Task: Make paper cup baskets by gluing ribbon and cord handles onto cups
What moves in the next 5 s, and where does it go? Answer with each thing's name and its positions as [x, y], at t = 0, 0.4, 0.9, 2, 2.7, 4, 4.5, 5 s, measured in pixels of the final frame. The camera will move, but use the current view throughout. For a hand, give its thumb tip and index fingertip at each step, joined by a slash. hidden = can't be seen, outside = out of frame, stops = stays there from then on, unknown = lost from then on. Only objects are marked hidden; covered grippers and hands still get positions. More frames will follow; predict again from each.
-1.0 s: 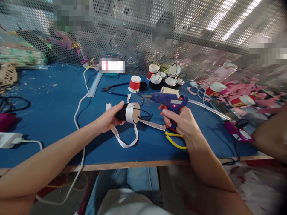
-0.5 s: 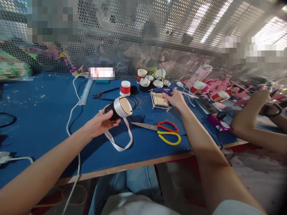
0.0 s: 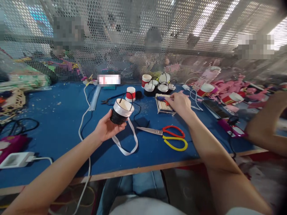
black cup basket with white trim and cord handle: [121, 112] [125, 114] [125, 114] [128, 116] [131, 120] [155, 66] [155, 67] [155, 68]
left hand: [113, 109]/[126, 114] [120, 114]/[127, 114] [120, 115]/[127, 114] [125, 123]/[125, 115] [131, 132]/[125, 115] [131, 128]/[130, 118] [130, 129]/[131, 120] [131, 130]/[132, 121]
right hand: [165, 98]/[169, 100] [127, 111]/[128, 108] [136, 99]/[134, 102] [140, 93]/[140, 97] [139, 116]/[144, 120] [159, 61]/[159, 62] unknown

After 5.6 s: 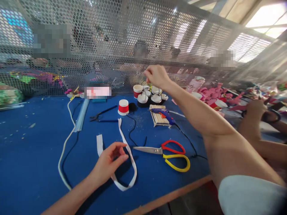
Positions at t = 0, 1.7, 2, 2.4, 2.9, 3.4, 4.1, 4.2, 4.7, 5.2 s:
blue hot glue gun: [165, 114] [165, 114] [165, 114] [165, 114] [165, 114] [164, 112] [160, 117] [157, 123] [149, 137] [149, 136]
long white ribbon: [125, 188] hidden [120, 82] [122, 89] [125, 96] stops
red and white paper cup: [123, 107] [123, 108] [122, 108] [121, 110] [125, 142] [122, 138] stops

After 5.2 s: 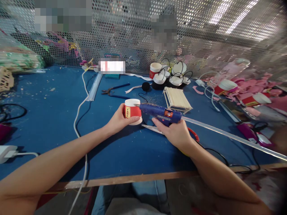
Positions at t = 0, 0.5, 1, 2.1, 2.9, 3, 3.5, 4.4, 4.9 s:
blue hot glue gun: [162, 114] [162, 115] [163, 114] [160, 117] [163, 116] [163, 115] [164, 115] [163, 115] [157, 119]
right hand: [153, 119]/[153, 114] [153, 120]/[154, 118] [156, 119]/[156, 118] [154, 121]/[154, 120] [156, 119]/[155, 120] [157, 119]/[156, 119] [157, 119]/[156, 119] [157, 120]/[155, 120] [153, 122]/[152, 122]

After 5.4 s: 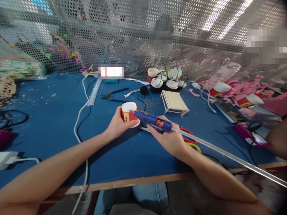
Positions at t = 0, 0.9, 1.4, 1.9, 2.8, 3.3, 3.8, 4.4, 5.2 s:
blue hot glue gun: [155, 121] [153, 122] [153, 122] [155, 121] [162, 117] [162, 116] [162, 116] [160, 117] [155, 121]
right hand: [149, 126]/[151, 125] [148, 126]/[151, 125] [149, 126]/[152, 125] [151, 125]/[154, 125] [155, 121]/[155, 121] [155, 123]/[153, 123] [154, 122]/[153, 122] [152, 123]/[152, 122] [149, 125]/[150, 125]

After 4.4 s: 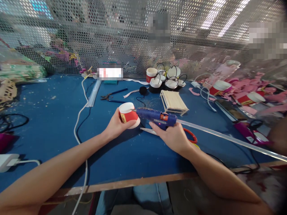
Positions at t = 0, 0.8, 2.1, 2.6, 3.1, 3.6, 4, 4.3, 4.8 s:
blue hot glue gun: [158, 117] [153, 121] [160, 113] [173, 93] [172, 96] [174, 99] stops
red and white paper cup: [129, 115] [129, 116] [129, 115] [131, 115] [132, 116] [133, 115] [135, 114] stops
black cord: [143, 103] [143, 103] [143, 103] [143, 103] [143, 103] [149, 115] [151, 122] [165, 126] [147, 131]
left hand: [136, 121]/[130, 108] [137, 122]/[128, 110] [136, 122]/[129, 108] [135, 123]/[129, 108] [135, 125]/[130, 109] [134, 124]/[130, 107] [135, 122]/[131, 105] [145, 137]/[143, 121] [139, 127]/[140, 126]
right hand: [151, 123]/[151, 122] [148, 126]/[149, 125] [154, 119]/[154, 122] [168, 99]/[170, 103] [170, 97]/[176, 99] [155, 127]/[154, 126] [161, 113]/[160, 113] [160, 118]/[157, 114] [145, 127]/[142, 127]

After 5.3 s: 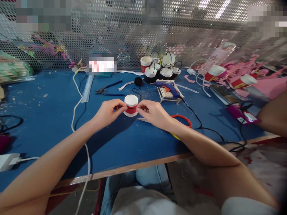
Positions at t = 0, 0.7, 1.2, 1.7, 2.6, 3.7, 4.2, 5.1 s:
red and white paper cup: [131, 106] [131, 106] [130, 106] [130, 106] [130, 106] [132, 121] stops
black cord: [131, 107] [131, 106] [131, 105] [131, 105] [131, 104] [131, 114] stops
left hand: [126, 107]/[126, 109] [125, 106]/[125, 107] [125, 105]/[125, 107] [125, 105]/[125, 106] [127, 103]/[127, 100] [127, 113]/[126, 110] stops
right hand: [139, 109]/[138, 111] [138, 106]/[134, 104] [138, 104]/[134, 105] [138, 104]/[135, 104] [139, 103]/[135, 103] [140, 111]/[136, 112] stops

